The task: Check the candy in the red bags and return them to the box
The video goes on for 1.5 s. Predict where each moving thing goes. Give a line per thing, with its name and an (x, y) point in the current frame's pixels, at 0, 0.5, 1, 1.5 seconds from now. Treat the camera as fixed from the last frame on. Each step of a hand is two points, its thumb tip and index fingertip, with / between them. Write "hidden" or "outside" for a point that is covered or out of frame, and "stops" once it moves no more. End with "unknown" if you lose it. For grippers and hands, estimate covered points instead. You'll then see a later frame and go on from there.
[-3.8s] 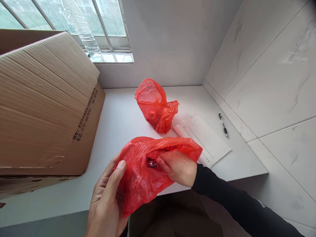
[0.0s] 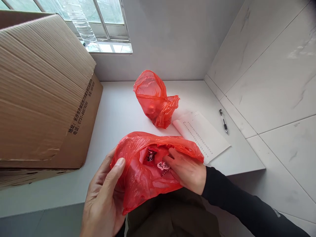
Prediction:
left hand: (129, 162)/(119, 146) (129, 159)/(121, 142) (130, 161)/(124, 141) (131, 163)/(124, 143)
right hand: (172, 164)/(167, 163) (168, 157)/(162, 152) (178, 162)/(174, 156) (178, 166)/(172, 159)

